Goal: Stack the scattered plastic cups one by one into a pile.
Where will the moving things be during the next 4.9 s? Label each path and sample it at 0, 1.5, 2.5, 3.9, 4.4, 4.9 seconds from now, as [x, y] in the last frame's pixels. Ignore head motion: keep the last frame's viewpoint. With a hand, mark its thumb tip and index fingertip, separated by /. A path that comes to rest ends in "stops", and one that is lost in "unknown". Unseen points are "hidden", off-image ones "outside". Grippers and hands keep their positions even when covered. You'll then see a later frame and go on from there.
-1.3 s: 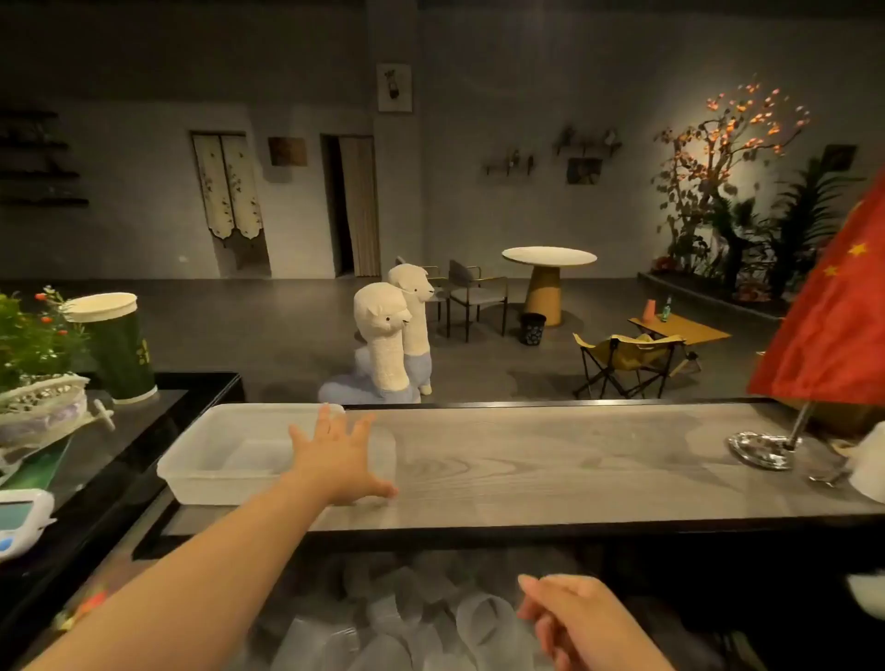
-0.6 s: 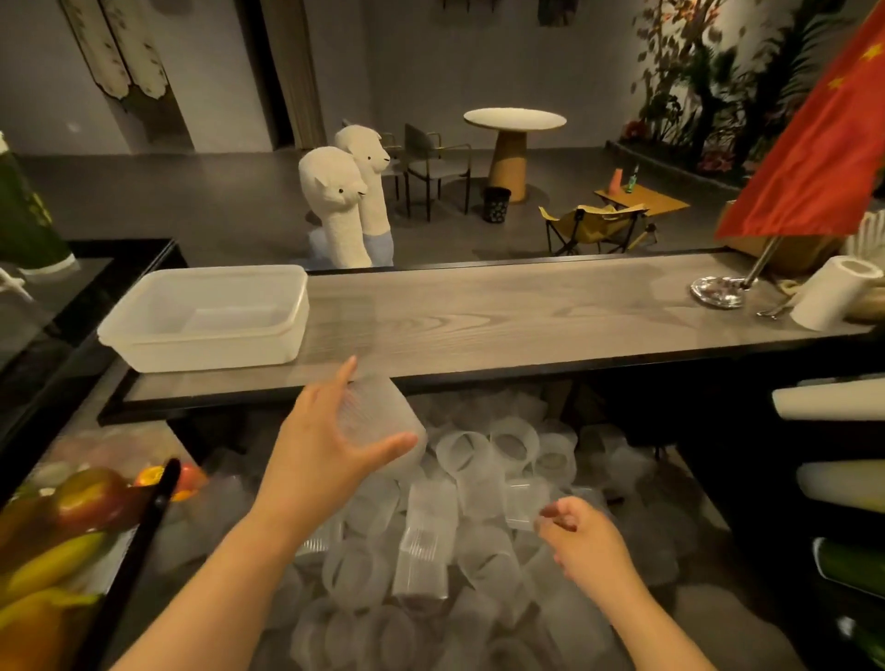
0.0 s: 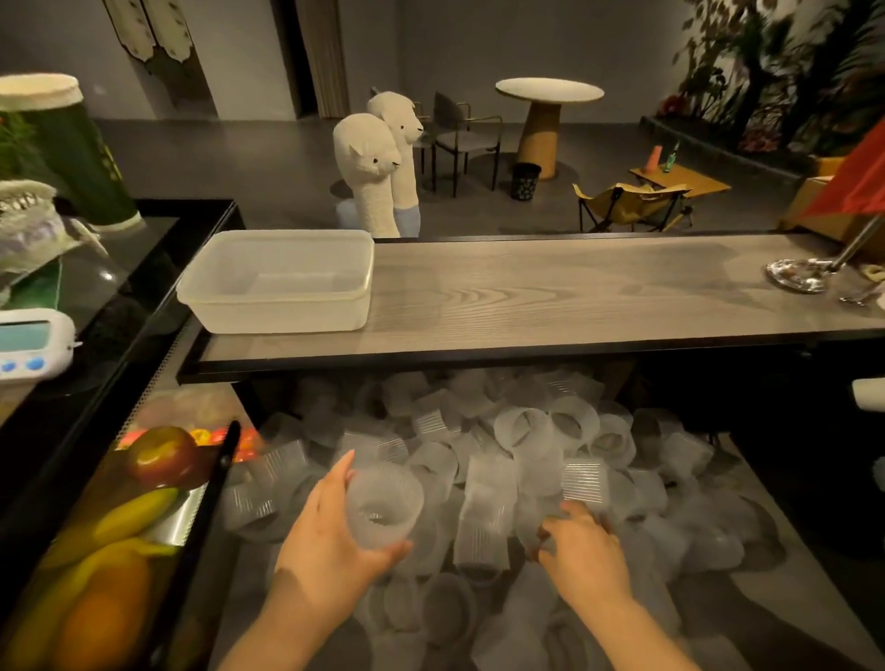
stack of translucent ribbed cups: [383, 505] [536, 496] [532, 470] [568, 483] [598, 474] [635, 486]
translucent ribbed plastic cup: [611, 441] [611, 441] [611, 441] [612, 439] [650, 426] hidden
left hand: [415, 546]/[348, 445] [563, 541]/[523, 441] [551, 508]/[523, 418] [589, 523]/[552, 423] [621, 514]/[592, 411] [648, 527]/[634, 432]
right hand: [537, 547]/[538, 529] [590, 476]/[592, 448] [600, 461]/[576, 454] [625, 458]/[615, 439] [640, 433]/[653, 411] [666, 453]/[660, 422]

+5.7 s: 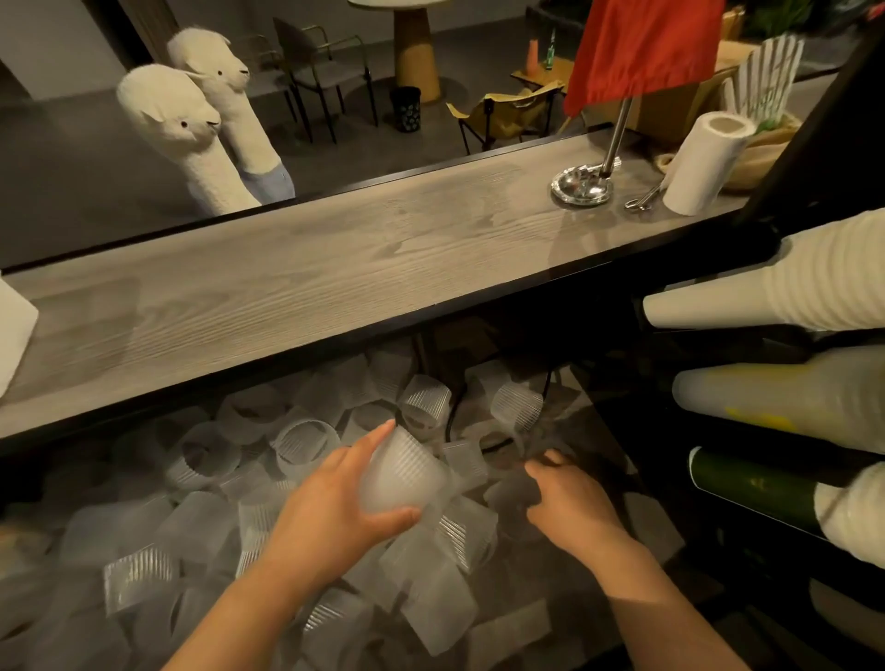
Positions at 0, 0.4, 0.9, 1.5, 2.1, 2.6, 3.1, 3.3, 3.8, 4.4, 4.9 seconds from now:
stack of translucent ribbed cups: [402, 475] [428, 473] [476, 459] [474, 464] [436, 516] [338, 555] [337, 549] [355, 529] [374, 474] [395, 461] [391, 450]
translucent ribbed plastic cup: [514, 495] [524, 426] hidden hidden hidden hidden hidden hidden hidden hidden hidden
translucent ribbed plastic cup: hidden hidden hidden [565, 476] [491, 481] hidden hidden hidden hidden hidden hidden
translucent ribbed plastic cup: hidden hidden hidden hidden hidden [519, 510] [461, 464] [425, 484] hidden hidden hidden
translucent ribbed plastic cup: [516, 407] [516, 407] [516, 407] [516, 407] [516, 407] [516, 407] [516, 407] [516, 407] [513, 406] [472, 410] hidden
left hand: [424, 511]/[389, 410] [446, 520]/[429, 419] [494, 515]/[475, 401] [490, 509]/[464, 404] [449, 578]/[436, 453] [352, 609]/[331, 492] [348, 611]/[334, 493] [366, 588]/[352, 476] [387, 523]/[360, 420] [410, 506]/[384, 414] [405, 493]/[370, 405]
right hand: [524, 501]/[520, 459] [540, 404]/[531, 400] [492, 434]/[481, 444] [583, 476]/[583, 473] [492, 482]/[474, 465] [527, 516]/[541, 513] [460, 469]/[446, 460] [422, 481]/[405, 469] [521, 408]/[516, 393] [499, 399]/[495, 375] [462, 397]/[458, 368]

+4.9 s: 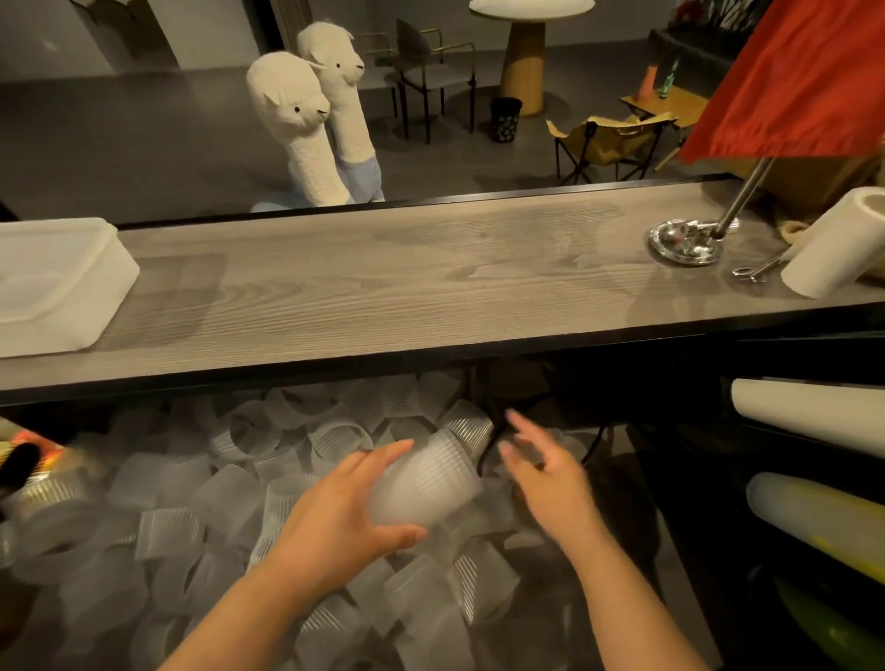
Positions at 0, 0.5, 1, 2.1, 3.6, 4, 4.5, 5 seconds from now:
stack of translucent ribbed cups: [423, 483] [402, 489] [406, 499] [374, 515] [333, 486] [307, 505] [309, 538] [280, 583]
translucent ribbed plastic cup: hidden [532, 439] [467, 474] hidden hidden hidden hidden hidden
translucent ribbed plastic cup: hidden [539, 511] hidden [461, 483] hidden hidden hidden hidden
translucent ribbed plastic cup: hidden hidden hidden hidden hidden [505, 485] [409, 488] hidden
left hand: [428, 532]/[411, 431] [408, 536]/[383, 439] [405, 552]/[405, 449] [362, 569]/[371, 464] [326, 535]/[317, 440] [306, 556]/[293, 468] [294, 597]/[299, 495] [238, 650]/[247, 512]
right hand: [506, 443]/[508, 409] [550, 424]/[556, 417] [464, 478]/[451, 481] [469, 492]/[442, 470] [486, 451]/[496, 417] [510, 499]/[517, 477] [409, 487]/[389, 481] [350, 528]/[340, 520]

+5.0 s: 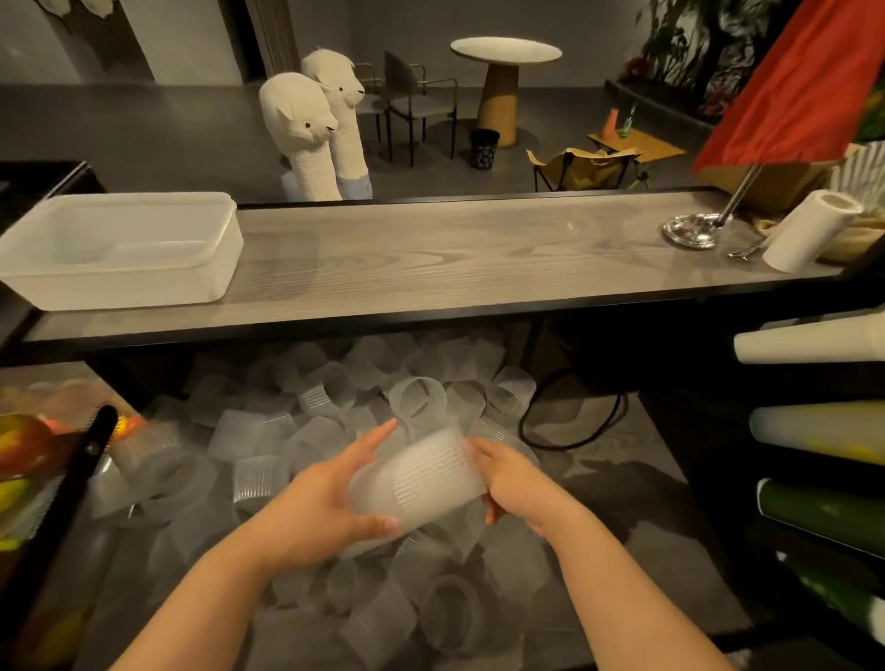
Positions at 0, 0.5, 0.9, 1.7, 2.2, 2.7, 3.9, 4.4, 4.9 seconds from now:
stack of translucent ribbed cups: [416, 481] [369, 472] [387, 459] [419, 425] [409, 458] [418, 459] [402, 418] [405, 445] [395, 453]
translucent ribbed plastic cup: hidden [516, 459] [532, 439] hidden hidden hidden hidden hidden hidden
translucent ribbed plastic cup: hidden [548, 505] [548, 505] [548, 505] [559, 493] [487, 415] hidden hidden hidden
translucent ribbed plastic cup: hidden hidden hidden hidden hidden [555, 513] [581, 448] [476, 388] hidden
left hand: [399, 524]/[397, 417] [359, 516]/[349, 433] [377, 503]/[369, 421] [408, 471]/[389, 389] [391, 504]/[386, 415] [398, 507]/[396, 414] [402, 479]/[367, 382] [392, 512]/[385, 413] [368, 520]/[371, 426]
right hand: [463, 442]/[447, 441] [514, 440]/[525, 423] [546, 427]/[539, 415] [520, 395]/[513, 362] [557, 480]/[577, 454] [506, 414]/[496, 377] [600, 460]/[601, 450] [491, 396]/[476, 385] [468, 414]/[461, 397]

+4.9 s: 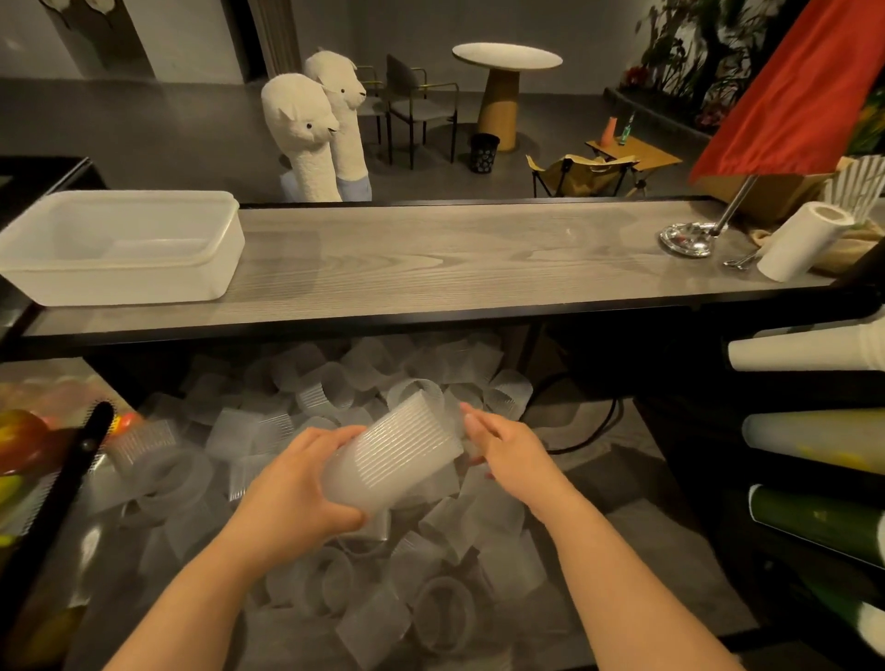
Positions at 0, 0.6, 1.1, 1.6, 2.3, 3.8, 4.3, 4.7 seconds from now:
stack of translucent ribbed cups: [393, 454] [375, 446] [376, 442] [377, 442] [316, 465] [263, 471] stops
translucent ribbed plastic cup: [495, 509] [486, 485] [453, 406] hidden hidden hidden hidden hidden
translucent ribbed plastic cup: [512, 566] [512, 566] [512, 566] [512, 566] [504, 531] hidden hidden hidden
translucent ribbed plastic cup: [373, 625] [373, 625] [373, 625] [373, 625] [373, 625] [374, 630] [382, 407] [337, 390]
left hand: [365, 520]/[369, 427] [349, 508]/[353, 421] [347, 505]/[361, 416] [349, 510]/[356, 416] [284, 536]/[296, 434] [250, 549]/[235, 447] [241, 558]/[232, 446] [249, 557]/[241, 451]
right hand: [465, 416]/[459, 399] [481, 471]/[489, 444] [459, 380]/[443, 391] [428, 376]/[411, 384] [485, 516]/[511, 491] [377, 619]/[369, 599] [397, 412]/[405, 418] [357, 393]/[351, 371]

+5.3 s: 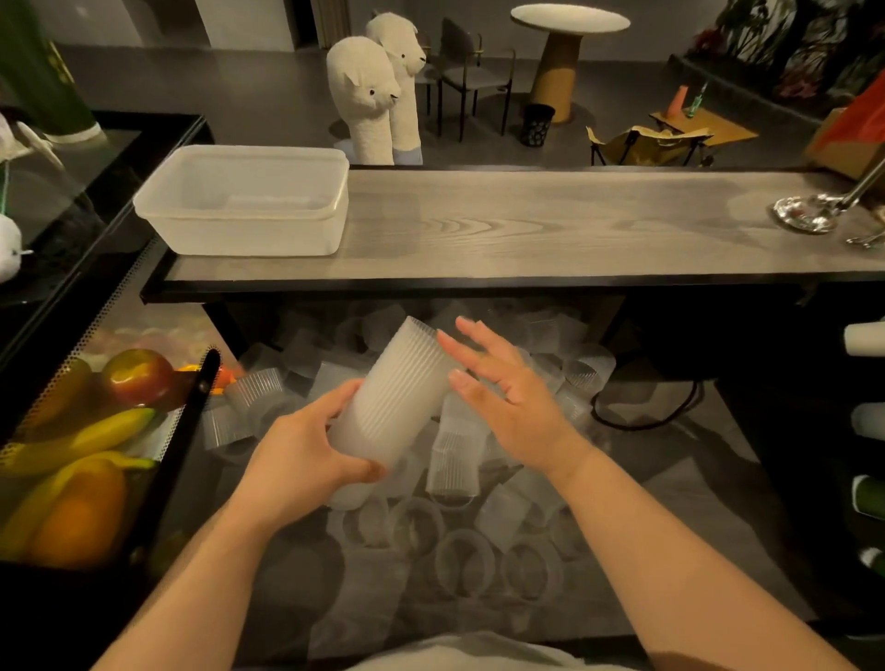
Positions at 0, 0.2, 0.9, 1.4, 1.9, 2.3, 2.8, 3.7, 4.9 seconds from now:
stack of translucent ribbed cups: [393, 396] [384, 406] [380, 440] [405, 459] [410, 445] [386, 422] [392, 453] [439, 453] [469, 468]
translucent ribbed plastic cup: [465, 563] [465, 563] [460, 549] [486, 393] hidden hidden hidden hidden hidden
translucent ribbed plastic cup: [503, 515] [503, 515] [503, 515] [503, 515] [503, 515] [501, 510] [510, 474] hidden hidden
translucent ribbed plastic cup: [531, 570] [531, 570] [531, 570] [531, 570] [531, 570] [531, 570] [531, 570] [531, 570] [590, 423]
left hand: [387, 472]/[375, 375] [373, 480]/[356, 387] [362, 517]/[350, 422] [371, 536]/[381, 429] [380, 523]/[386, 419] [361, 502]/[359, 411] [357, 525]/[362, 421] [401, 522]/[412, 423] [425, 528]/[445, 435]
right hand: [449, 371]/[437, 331] [477, 402]/[471, 389] [478, 530]/[489, 528] [500, 391]/[488, 371] [473, 399]/[457, 370] [489, 518]/[504, 480] [503, 488]/[516, 439] [543, 368]/[511, 363] [579, 420]/[559, 386]

